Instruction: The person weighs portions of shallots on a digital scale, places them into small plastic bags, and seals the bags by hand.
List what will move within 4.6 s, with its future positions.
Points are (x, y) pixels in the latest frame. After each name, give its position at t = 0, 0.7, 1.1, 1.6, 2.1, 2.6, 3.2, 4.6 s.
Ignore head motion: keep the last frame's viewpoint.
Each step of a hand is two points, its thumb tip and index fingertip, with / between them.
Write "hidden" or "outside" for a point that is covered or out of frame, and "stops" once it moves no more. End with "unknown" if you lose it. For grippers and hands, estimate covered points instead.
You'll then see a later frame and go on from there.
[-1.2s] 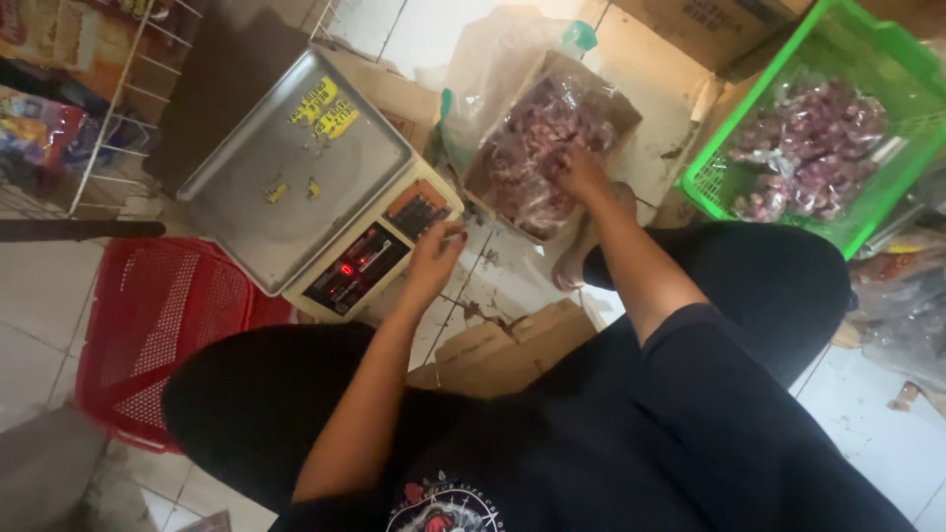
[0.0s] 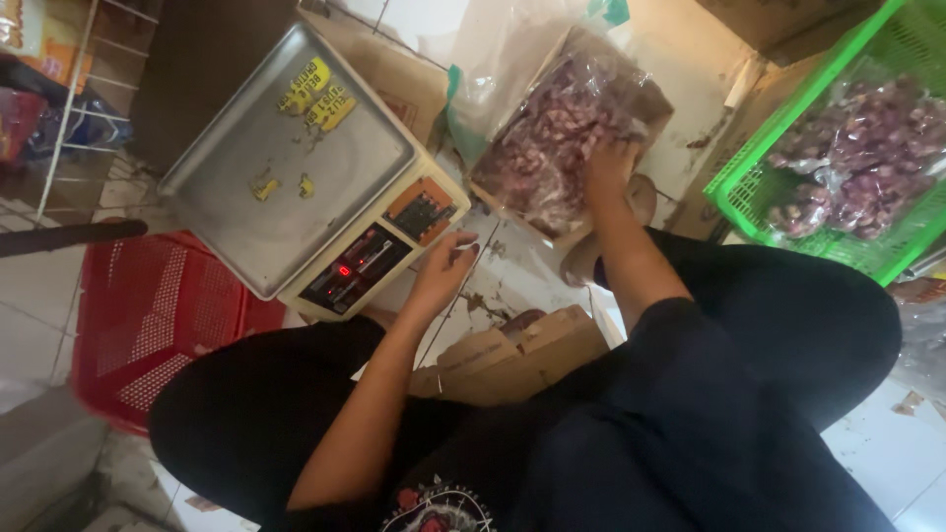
small clear plastic bag of shallots: hidden hidden (568, 172) (463, 256) (447, 246) (440, 242) (440, 247) (427, 240)
left hand: (474, 251)/(475, 240) (485, 250)/(485, 237) (492, 251)/(489, 229) (460, 243)/(454, 232) (448, 245)/(443, 229) (433, 237)/(434, 240) (436, 238)/(437, 241) (386, 244)/(391, 231)
right hand: (597, 170)/(601, 160) (612, 147)/(603, 116) (564, 175)/(576, 162) (458, 242)/(457, 230) (428, 226)/(434, 221) (444, 205)/(441, 198) (437, 227)/(433, 223) (437, 225)/(432, 220)

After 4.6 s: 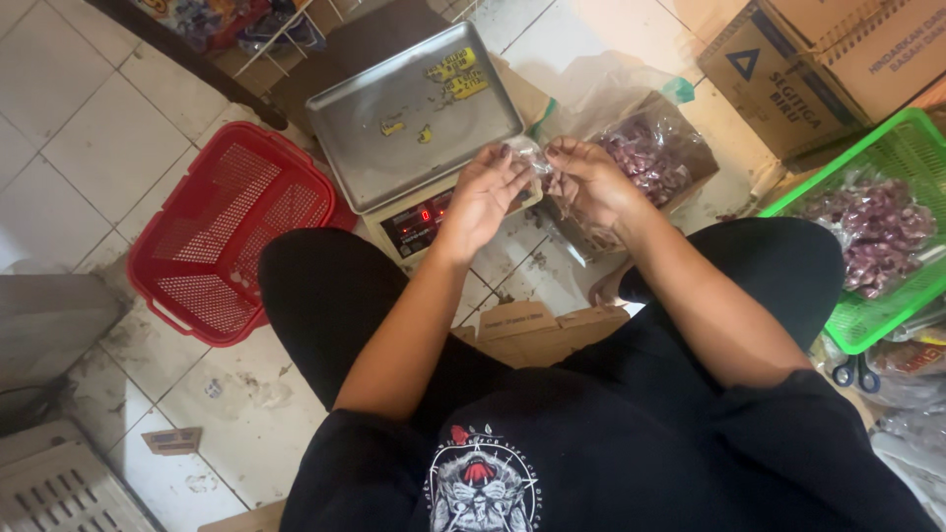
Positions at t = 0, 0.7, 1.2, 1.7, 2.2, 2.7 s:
small clear plastic bag of shallots: (538, 166) (549, 165) (540, 181) (545, 186) (531, 182) (509, 180)
left hand: (504, 159)/(510, 150) (520, 161)/(532, 161) (508, 159)/(521, 160) (530, 171)/(532, 171) (518, 164)/(522, 163) (499, 157)/(499, 167)
right hand: (552, 153)/(547, 151) (571, 131)/(560, 133) (560, 141)/(546, 145) (564, 141)/(555, 147) (539, 166)/(537, 156) (581, 161)/(579, 154)

